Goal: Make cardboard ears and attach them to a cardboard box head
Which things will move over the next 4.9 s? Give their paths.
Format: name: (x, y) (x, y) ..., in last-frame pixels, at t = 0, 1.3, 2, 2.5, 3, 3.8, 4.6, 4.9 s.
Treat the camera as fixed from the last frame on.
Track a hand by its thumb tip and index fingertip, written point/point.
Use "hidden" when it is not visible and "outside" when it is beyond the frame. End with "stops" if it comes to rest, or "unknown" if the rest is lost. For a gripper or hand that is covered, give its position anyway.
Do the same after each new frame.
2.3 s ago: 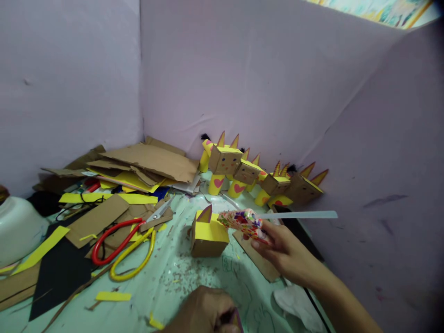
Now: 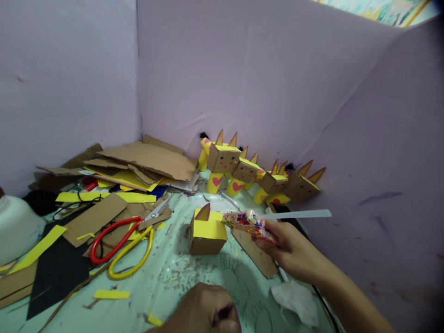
floral patterned hot glue gun: (250, 224) (238, 227) (239, 238) stops
pointed cardboard ear: (236, 318) (226, 280) (254, 234) (227, 215) (220, 217) (224, 216) (225, 216) (233, 213)
left hand: (231, 331)/outside (224, 270)/(222, 286) (200, 241)/(192, 208) (212, 246)/(206, 210) stops
right hand: (256, 238)/(257, 244) (240, 237)/(235, 238) (259, 226)/(258, 230) (233, 209)/(232, 211) (227, 212)/(224, 214) (230, 210)/(229, 213) (232, 210)/(232, 213) (237, 207)/(237, 209)

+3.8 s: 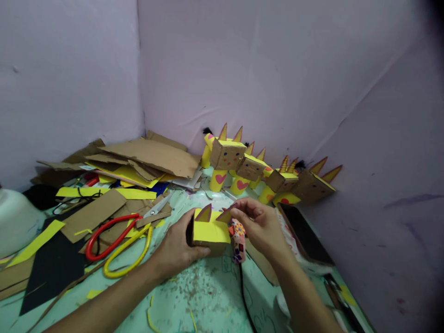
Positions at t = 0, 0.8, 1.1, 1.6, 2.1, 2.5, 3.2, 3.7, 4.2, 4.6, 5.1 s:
pointed cardboard ear: (225, 216) (226, 216) (235, 213) (224, 216) (224, 216) (224, 216) (224, 215) stops
left hand: (210, 248)/(207, 211) (210, 248)/(206, 209) (210, 249)/(206, 210) (212, 247)/(207, 211) (211, 249)/(206, 212) (202, 241)/(193, 200) (203, 216)/(201, 218) (202, 215)/(199, 217) (199, 212)/(196, 209) (198, 212)/(194, 211) (200, 213)/(198, 217)
right hand: (232, 209)/(231, 213) (234, 210)/(234, 213) (240, 207)/(240, 209) (231, 210)/(230, 213) (229, 211)/(228, 215) (233, 211)/(229, 202) (228, 217)/(228, 217) (227, 216)/(226, 217) (228, 216)/(226, 216) (235, 214)/(231, 211) (227, 215)/(225, 216)

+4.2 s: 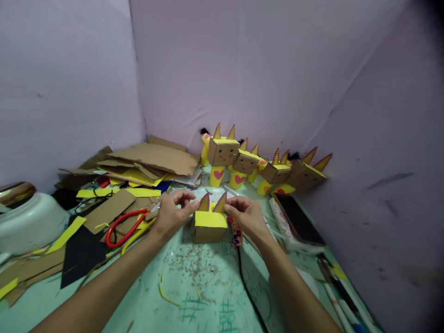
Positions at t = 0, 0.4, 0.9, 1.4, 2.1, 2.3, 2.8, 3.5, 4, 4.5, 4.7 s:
left hand: (198, 202)/(196, 201) (198, 203)/(194, 202) (200, 204)/(198, 207) (198, 204)/(198, 208) (198, 204)/(198, 209) (198, 205)/(198, 209) (195, 202)/(194, 200) (209, 235)/(198, 193) (209, 236)/(204, 199) stops
right hand: (224, 206)/(223, 206) (230, 203)/(228, 201) (224, 205)/(222, 207) (224, 206)/(223, 207) (224, 206)/(223, 209) (224, 205)/(223, 208) (223, 207)/(220, 200) (220, 208)/(216, 204) (219, 209)/(216, 208) (221, 209)/(216, 205) (223, 203)/(220, 195)

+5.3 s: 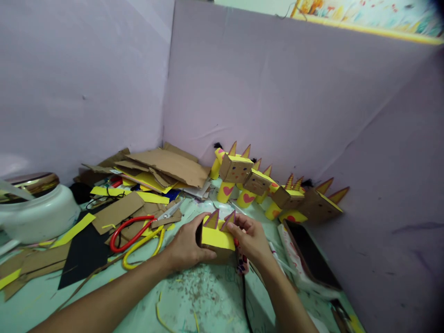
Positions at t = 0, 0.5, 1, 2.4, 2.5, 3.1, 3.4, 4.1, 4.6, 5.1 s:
left hand: (217, 256)/(214, 215) (218, 255)/(214, 213) (219, 253)/(214, 213) (211, 220)/(211, 214) (211, 221)/(212, 217) (210, 221)/(209, 224) (207, 221)/(209, 225) (206, 222)/(208, 229) (207, 222)/(210, 229) (210, 227)/(207, 208)
right hand: (226, 224)/(225, 227) (228, 223)/(225, 221) (239, 225)/(239, 224) (235, 224)/(231, 223) (234, 224)/(231, 223) (232, 227)/(230, 226) (232, 227)/(231, 227) (231, 227)/(227, 226) (231, 227)/(228, 227) (242, 222)/(239, 219)

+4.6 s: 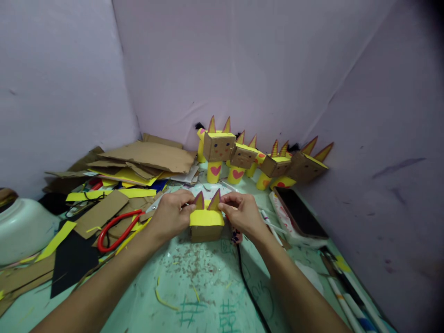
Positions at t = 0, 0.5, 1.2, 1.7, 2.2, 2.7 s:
cardboard box head with yellow top: (207, 222) (207, 222) (207, 222) (207, 222) (205, 221) (237, 231)
pointed cardboard ear: (215, 201) (216, 201) (216, 200) (216, 201) (209, 184) (222, 195)
left hand: (193, 205)/(197, 211) (195, 210)/(191, 191) (199, 238)/(199, 203) (201, 238)/(200, 204) (199, 226)/(203, 205) (215, 252)/(213, 215)
right hand: (219, 205)/(217, 205) (229, 198)/(226, 196) (214, 204)/(214, 208) (214, 205)/(214, 205) (224, 227)/(225, 192) (244, 241)/(245, 207)

